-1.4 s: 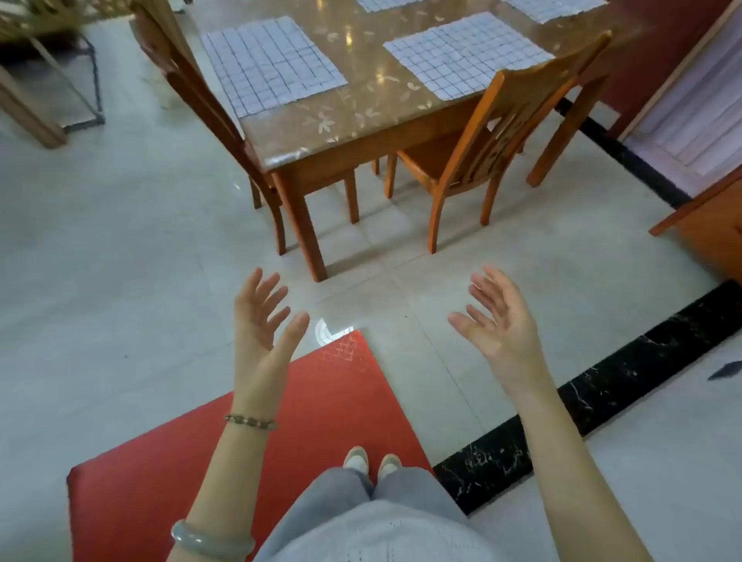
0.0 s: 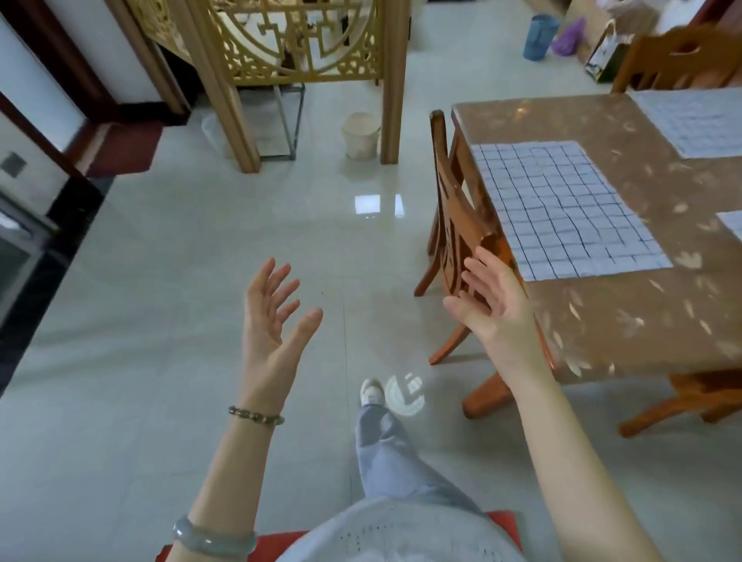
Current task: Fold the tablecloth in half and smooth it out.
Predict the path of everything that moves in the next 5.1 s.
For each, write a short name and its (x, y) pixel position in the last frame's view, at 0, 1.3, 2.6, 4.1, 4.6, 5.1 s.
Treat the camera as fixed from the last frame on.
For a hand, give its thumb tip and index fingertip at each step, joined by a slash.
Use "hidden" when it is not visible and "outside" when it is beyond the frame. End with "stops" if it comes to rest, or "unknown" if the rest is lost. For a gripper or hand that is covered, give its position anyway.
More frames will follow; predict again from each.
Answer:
white grid-patterned cloth: (561, 206) (561, 206) (561, 206) (579, 189) (554, 209) (542, 213)
left hand: (316, 306)/(278, 259) (403, 14)/outside (557, 85)/(574, 78) (602, 114)/(599, 113) unknown
right hand: (443, 298)/(473, 247) (453, 46)/(492, 39) (596, 150)/(633, 144) (707, 229)/(712, 231) (614, 254)/(609, 252) (569, 275)/(562, 272)

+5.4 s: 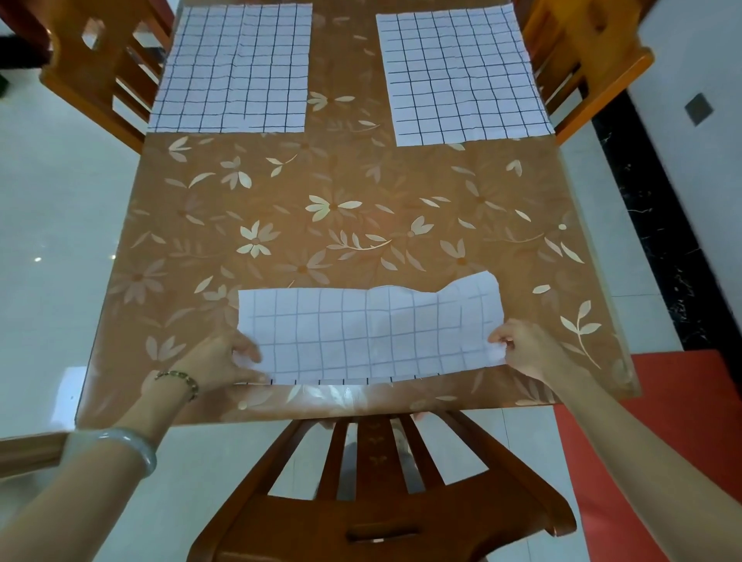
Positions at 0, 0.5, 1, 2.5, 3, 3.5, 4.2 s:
white grid-patterned cloth: (372, 334) (370, 336) (371, 334) (371, 322) (369, 317) stops
right hand: (513, 344)/(496, 343) (474, 254)/(476, 256) (478, 275)/(477, 273) (485, 265)/(483, 268) (479, 270)/(490, 254) (501, 297)/(494, 287) (361, 302)/(364, 283)

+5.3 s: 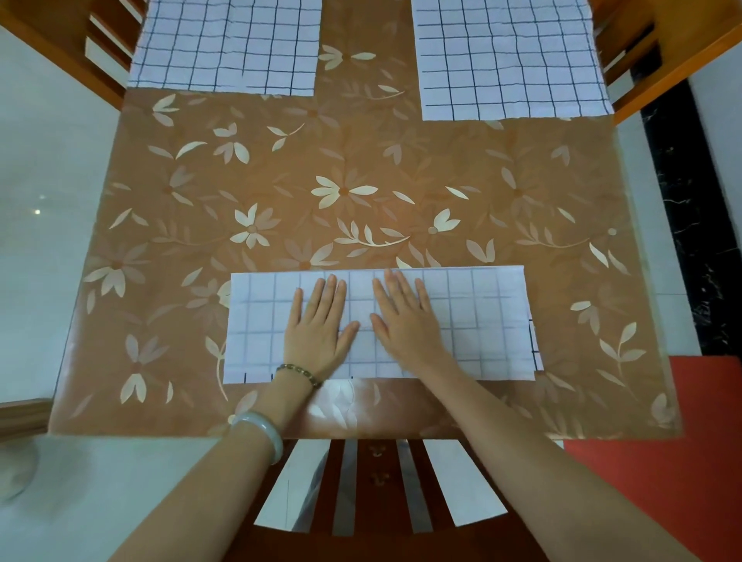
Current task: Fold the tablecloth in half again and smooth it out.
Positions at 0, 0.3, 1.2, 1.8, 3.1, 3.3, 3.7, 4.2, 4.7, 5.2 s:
white grid-patterned cloth: (379, 323) (379, 323) (384, 323) (350, 335) (431, 338) (432, 340) (429, 338) stops
left hand: (352, 319)/(336, 288) (298, 313)/(277, 280) (260, 321)/(236, 317) (208, 320)/(204, 318) (453, 327)/(439, 313) (391, 333)/(368, 309) (393, 341)/(368, 313) (394, 321)/(385, 289) (373, 311)/(345, 274) (386, 332)/(365, 296)
right hand: (377, 316)/(381, 287) (478, 307)/(486, 281) (372, 340)/(378, 285) (343, 364)/(347, 289) (485, 318)/(483, 319) (491, 321)/(490, 316) (486, 314)/(509, 278) (402, 315)/(407, 293) (475, 312)/(493, 287) (428, 333)/(435, 303)

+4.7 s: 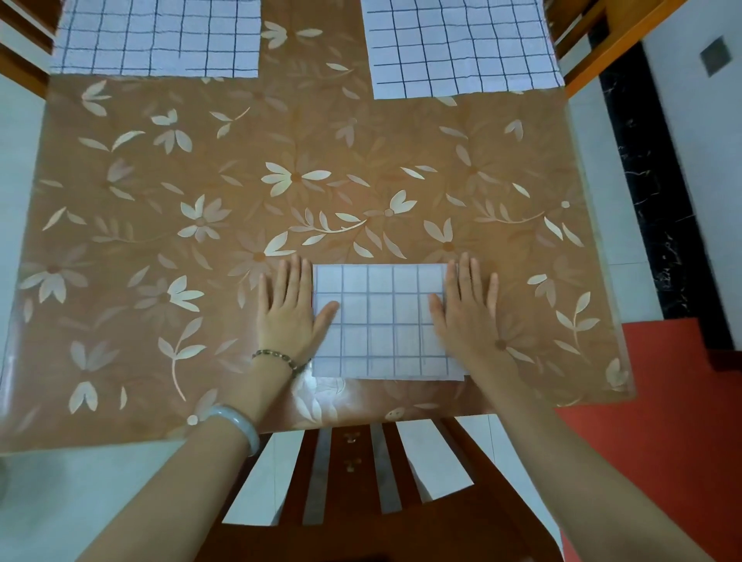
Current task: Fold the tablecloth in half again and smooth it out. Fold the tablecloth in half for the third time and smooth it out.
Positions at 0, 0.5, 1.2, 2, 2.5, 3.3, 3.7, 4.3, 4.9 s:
white grid-patterned cloth: (386, 321) (387, 321) (389, 321) (365, 328) (391, 331) stops
left hand: (332, 298)/(302, 262) (347, 318)/(325, 283) (331, 323)/(311, 312) (310, 318)/(305, 310) (392, 334)/(383, 281) (364, 325)/(365, 291) (379, 331)/(365, 299) (377, 330)/(364, 299) (371, 367)/(364, 301)
right hand: (434, 292)/(453, 266) (390, 317)/(397, 285) (388, 323)/(386, 284) (345, 353)/(350, 282) (410, 293)/(403, 284) (427, 302)/(432, 284) (402, 295)/(394, 280) (402, 309)/(422, 273) (385, 357)/(404, 311)

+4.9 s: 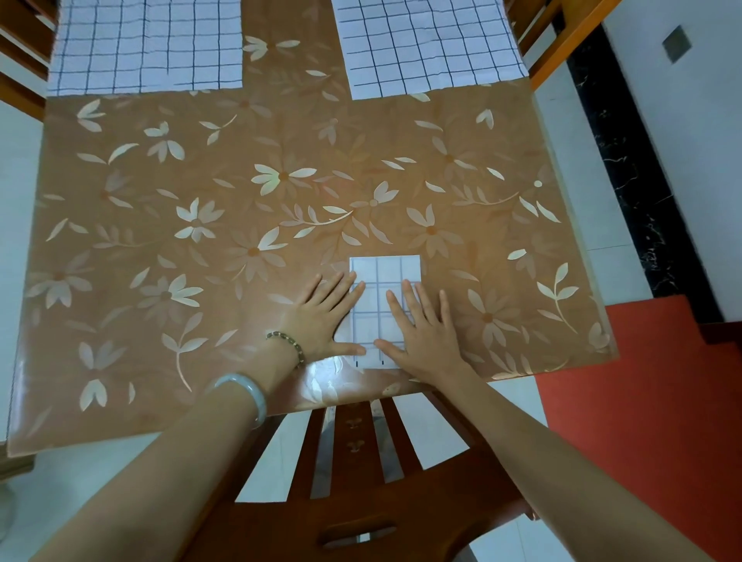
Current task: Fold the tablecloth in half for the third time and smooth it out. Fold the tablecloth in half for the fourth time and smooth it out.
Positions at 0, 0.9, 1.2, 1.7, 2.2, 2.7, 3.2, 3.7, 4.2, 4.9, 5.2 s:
white grid-patterned cloth: (386, 311) (389, 310) (375, 329) (240, 370) (2, 384) outside (25, 233) (91, 199) (104, 202) (115, 204) (92, 196)
left hand: (366, 347)/(356, 287) (379, 312)/(360, 298) (369, 331)/(379, 304) (205, 456)/(214, 407) outside outside outside (29, 198)/(26, 207) (41, 197)/(31, 200) (92, 210)/(95, 188) (72, 177)/(74, 154)
right hand: (378, 337)/(394, 294) (398, 300)/(401, 273) (398, 291)/(385, 246) (262, 311)/(260, 309) (51, 354)/(44, 356) outside (74, 222)/(62, 218) (124, 191)/(131, 183) (134, 190)/(146, 183) (103, 201)/(141, 178) (82, 182)/(93, 147)

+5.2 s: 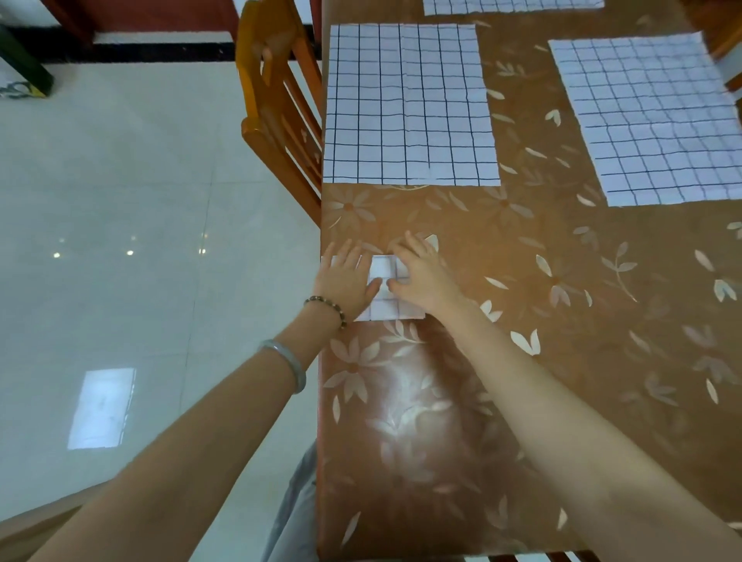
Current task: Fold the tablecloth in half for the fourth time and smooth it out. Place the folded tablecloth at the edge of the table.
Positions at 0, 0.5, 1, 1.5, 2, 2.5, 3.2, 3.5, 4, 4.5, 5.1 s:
left hand: (379, 274)/(369, 247) (401, 329)/(353, 253) outside/(358, 546) unknown
right hand: (387, 279)/(391, 243) (424, 343)/(447, 250) outside unknown

